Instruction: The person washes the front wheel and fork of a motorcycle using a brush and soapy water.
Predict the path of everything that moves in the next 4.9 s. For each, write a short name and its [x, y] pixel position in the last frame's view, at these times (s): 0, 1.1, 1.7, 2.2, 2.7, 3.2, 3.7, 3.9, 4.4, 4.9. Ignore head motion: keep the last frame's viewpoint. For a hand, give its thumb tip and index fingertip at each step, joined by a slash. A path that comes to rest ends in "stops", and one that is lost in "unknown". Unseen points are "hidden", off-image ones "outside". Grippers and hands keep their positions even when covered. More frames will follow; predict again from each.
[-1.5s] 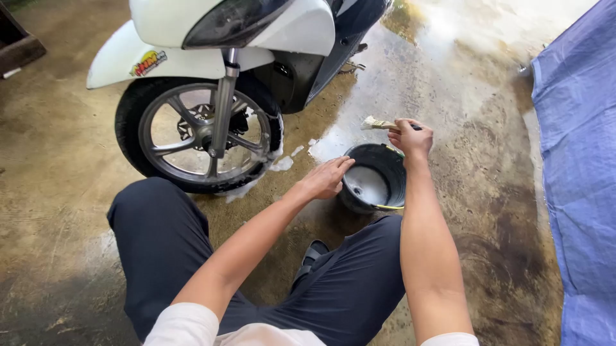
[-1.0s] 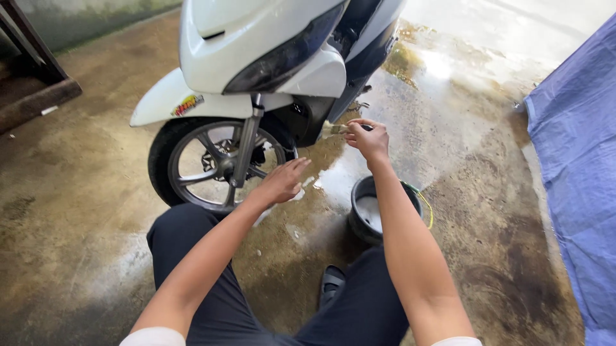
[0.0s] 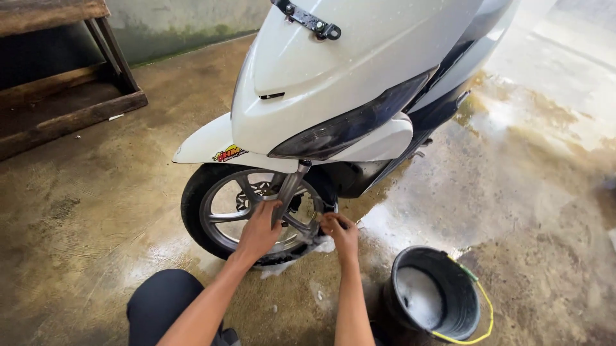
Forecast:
small paintbrush with black handle: [327, 217] [322, 222] [313, 225] [312, 226] [304, 222] [302, 223] [302, 225] [296, 225] stops
left hand: [278, 223]/[280, 205] [264, 235]/[262, 223] [268, 228]/[257, 214] [272, 237]/[258, 219] [270, 240]/[257, 220] stops
right hand: [329, 218]/[327, 216] [320, 220]/[318, 217] [308, 225]/[307, 216] [309, 226]/[305, 221] [300, 223]/[301, 217] [301, 228]/[297, 220] [301, 226]/[295, 220] stops

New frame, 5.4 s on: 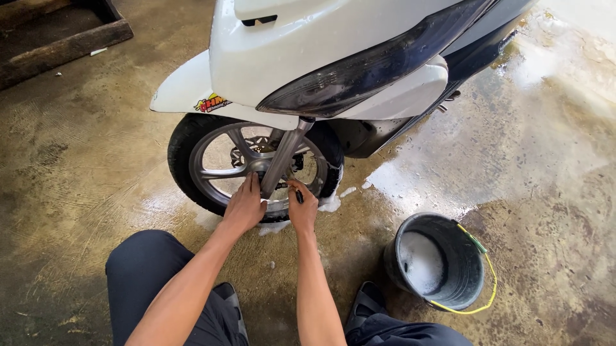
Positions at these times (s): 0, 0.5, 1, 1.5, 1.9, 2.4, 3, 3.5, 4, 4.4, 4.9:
small paintbrush with black handle: [294, 186] [295, 186] [296, 185] [300, 186] [304, 183] [302, 183] [299, 183] [298, 183] [300, 179] [304, 183] [306, 180]
left hand: [264, 201]/[254, 175] [265, 201]/[255, 175] [265, 202]/[255, 175] [266, 190]/[261, 167] [262, 188]/[263, 172] [251, 173]/[251, 170] [248, 172]/[254, 171] [248, 172]/[255, 170] [247, 172]/[255, 171] [252, 175]/[258, 174] [250, 175]/[254, 171]
right hand: [293, 192]/[286, 182] [294, 189]/[287, 182] [296, 189]/[290, 182] [301, 188]/[294, 181] [302, 186]/[298, 178] [300, 188]/[295, 180] [297, 189]/[292, 180] [296, 186]/[292, 177] [299, 186]/[294, 178] [301, 188]/[297, 179] [306, 186]/[302, 178]

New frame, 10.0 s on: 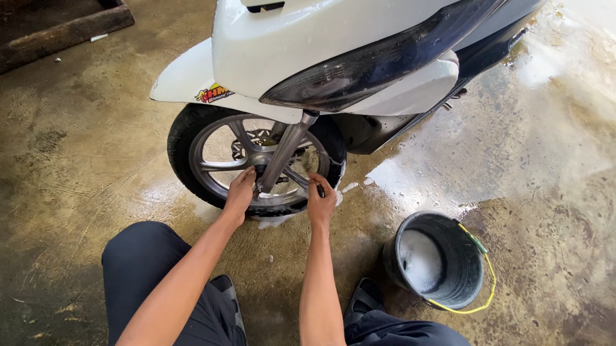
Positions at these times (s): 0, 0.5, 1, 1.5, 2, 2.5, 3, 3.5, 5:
left hand: [253, 174]/[254, 167] [254, 173]/[254, 166] [254, 173]/[254, 166] [252, 174]/[253, 168] [254, 173]/[254, 167] [253, 174]/[253, 169] [254, 174]/[253, 169] [254, 173]/[254, 167] [270, 200]/[260, 167]

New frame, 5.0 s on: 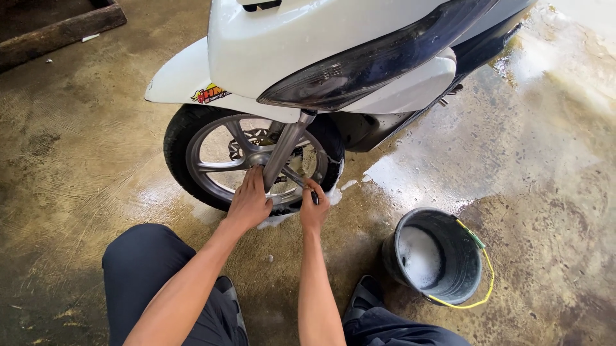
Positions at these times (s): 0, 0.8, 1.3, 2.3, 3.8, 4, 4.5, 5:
small paintbrush with black handle: [310, 185] [305, 185] [303, 185] [301, 184] [294, 182] [294, 181] [308, 180] [308, 180]
right hand: [307, 190]/[304, 180] [305, 189]/[302, 180] [303, 187]/[299, 180] [300, 188]/[297, 180] [296, 184]/[293, 176] [296, 183]/[293, 176] [306, 183]/[303, 174] [305, 186]/[303, 176]

